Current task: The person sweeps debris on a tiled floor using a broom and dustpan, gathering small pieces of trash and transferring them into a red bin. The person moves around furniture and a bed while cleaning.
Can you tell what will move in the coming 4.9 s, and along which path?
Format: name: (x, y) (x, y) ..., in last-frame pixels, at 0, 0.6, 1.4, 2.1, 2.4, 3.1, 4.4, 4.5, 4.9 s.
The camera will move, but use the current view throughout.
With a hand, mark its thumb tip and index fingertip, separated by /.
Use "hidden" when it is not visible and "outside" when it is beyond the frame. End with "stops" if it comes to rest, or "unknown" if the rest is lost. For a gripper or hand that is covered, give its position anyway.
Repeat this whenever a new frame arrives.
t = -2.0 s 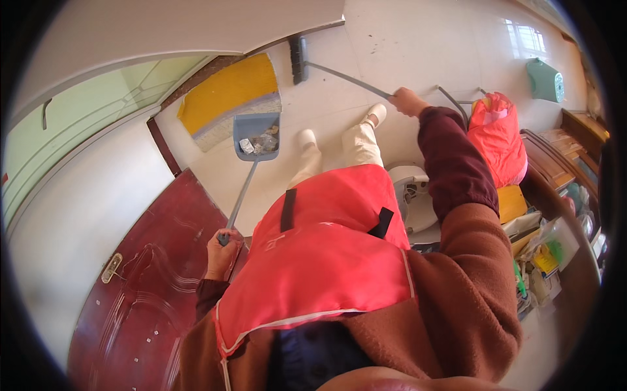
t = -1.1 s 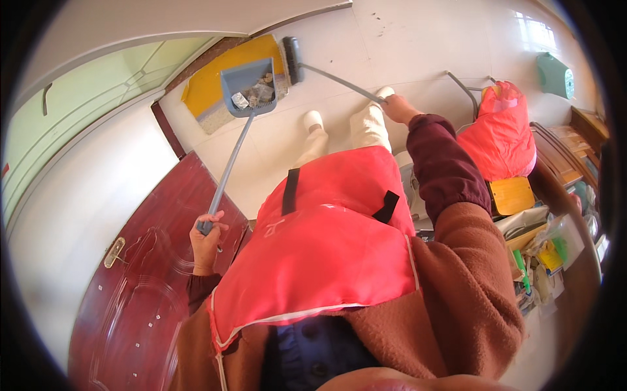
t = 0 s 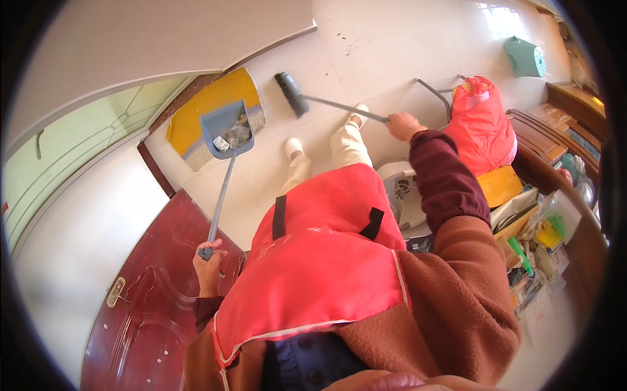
gray long-handled broom: (302, 97) (375, 32) (406, 87) (417, 47) (454, 61) (444, 47) (516, 100) (514, 99) (498, 46)
blue-gray long-handled dustpan: (228, 134) (294, 99) (322, 79) (359, 46) (372, 42) (377, 35) outside (421, 0) outside
left hand: (216, 253)/(214, 246) (264, 231)/(265, 221) (276, 201)/(280, 190) (300, 142)/(303, 136) (317, 122)/(320, 118) (337, 116)/(336, 108) (392, 15)/(390, 11) (401, 13)/(398, 9) (443, 12)/(440, 9)
right hand: (388, 125)/(392, 125) (463, 52)/(463, 52) (480, 104)/(477, 104) (486, 117)/(489, 122) (478, 138)/(476, 135) (449, 94)/(448, 90) (509, 114)/(506, 111) (503, 108)/(501, 106) (493, 79)/(491, 78)

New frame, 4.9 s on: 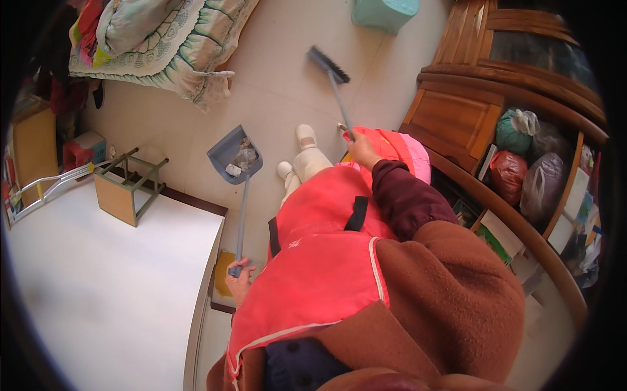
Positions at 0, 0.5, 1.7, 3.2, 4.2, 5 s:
gray long-handled broom: (331, 74) (285, 95) outside outside (225, 141) (249, 108)
blue-gray long-handled dustpan: (237, 158) (233, 163) (246, 101) (224, 164) (222, 211) (223, 220)
left hand: (245, 267)/(241, 263) (241, 262)/(239, 256) (266, 224)/(262, 217) (271, 251)/(267, 246) (281, 274)/(278, 271) (284, 271)/(281, 269)
right hand: (350, 141)/(350, 134) (354, 157)/(351, 147) outside (359, 19)/(358, 15) (308, 164)/(300, 151) (300, 132)/(293, 126)

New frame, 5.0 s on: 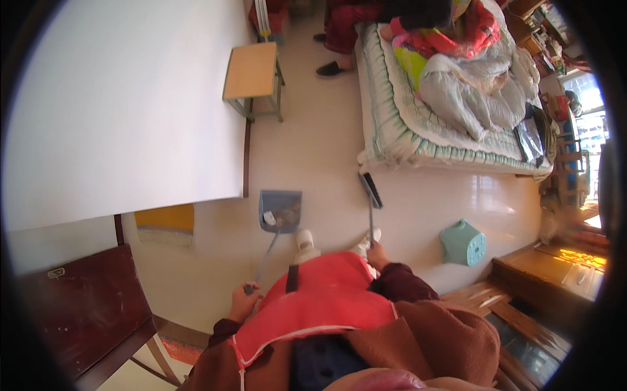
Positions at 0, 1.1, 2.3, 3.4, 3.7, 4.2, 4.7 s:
gray long-handled broom: (371, 198) (340, 214) (326, 95) (296, 16) (301, 6) (324, 6) (321, 13)
blue-gray long-handled dustpan: (280, 214) (264, 216) (276, 160) (280, 124) (280, 119) (283, 122) (289, 121)
left hand: (259, 293)/(257, 289) (248, 296)/(247, 291) (267, 228)/(267, 229) (310, 184)/(306, 186) (311, 169)/(309, 171) (314, 157)/(310, 158) (315, 150)/(311, 152)
right hand: (370, 246)/(369, 238) (345, 249)/(346, 249) (370, 130)/(366, 127) (312, 35)/(312, 37) (312, 24)/(312, 25) (328, 28)/(328, 28) (332, 39)/(332, 40)

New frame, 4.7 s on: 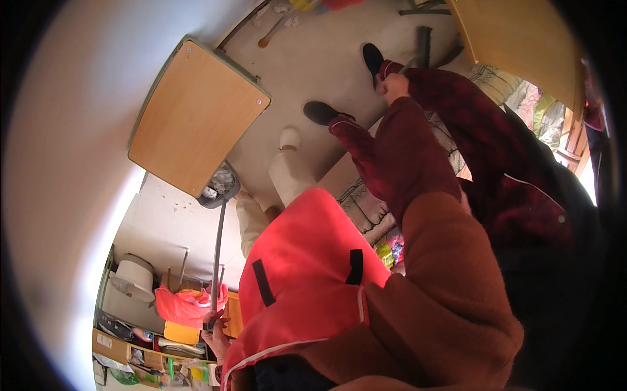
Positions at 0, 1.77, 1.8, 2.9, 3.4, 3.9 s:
gray long-handled broom: (422, 49) (384, 29) (387, 29) (390, 44) (347, 54) (325, 49)
blue-gray long-handled dustpan: (219, 189) (211, 198) (210, 197) (203, 205) (202, 206) (198, 209)
right hand: (384, 90)/(384, 91) (374, 107)/(380, 90) (377, 107)/(382, 90) (396, 117)/(399, 106) (400, 143)/(400, 128) (375, 173)/(378, 152)

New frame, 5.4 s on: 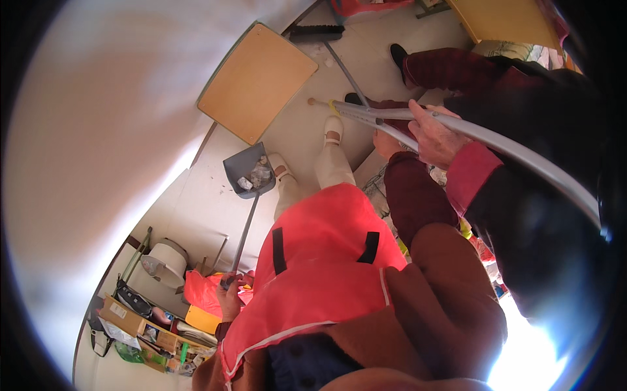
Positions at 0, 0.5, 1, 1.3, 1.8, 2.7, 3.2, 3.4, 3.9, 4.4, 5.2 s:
gray long-handled broom: (323, 38) (340, 43) (327, 40) (354, 56) (328, 53) (332, 83) (319, 105) (311, 109) (337, 82) (359, 64) (337, 91)
blue-gray long-handled dustpan: (251, 175) (252, 169) (255, 170) (254, 169) (254, 168) (254, 180) (233, 208) (233, 210) (238, 209) (235, 211) (235, 214)
left hand: (235, 281)/(235, 274) (236, 278)/(236, 271) (236, 279)/(235, 271) (237, 277)/(237, 269) (241, 277)/(240, 270) (233, 280)/(234, 274) (224, 285)/(224, 280) (225, 287)/(224, 281) (233, 292)/(232, 287) (238, 297)/(236, 292) (244, 296)/(243, 291)
right hand: (376, 136)/(378, 129) (395, 160)/(395, 145) (381, 137)/(381, 125) (397, 176)/(400, 158) (389, 148)/(389, 133) (365, 171)/(368, 153) (400, 177)/(392, 160) (386, 183)/(381, 167) (399, 170)/(396, 153) (388, 152)/(390, 135) (419, 185)/(413, 167)

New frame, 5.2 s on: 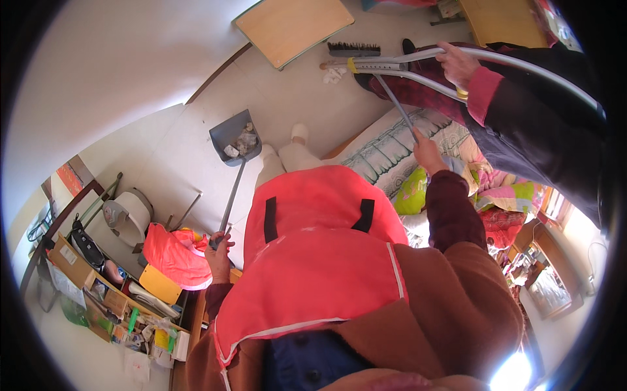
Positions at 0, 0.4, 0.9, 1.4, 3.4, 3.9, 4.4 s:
gray long-handled broom: (361, 53) (363, 82) (290, 130) (248, 156) hidden hidden (236, 206)
blue-gray long-handled dustpan: (236, 141) (230, 144) (179, 173) (156, 196) (189, 232) (198, 241) (203, 244)
left hand: (224, 238)/(223, 233) (223, 239)/(222, 233) (182, 251)/(184, 247) (153, 251)/(154, 247) (197, 279)/(196, 272) (205, 284)/(203, 278) (209, 286)/(207, 279)
right hand: (418, 145)/(414, 129) (428, 178)/(423, 161) (334, 210)/(339, 198) (279, 242)/(287, 231) unknown

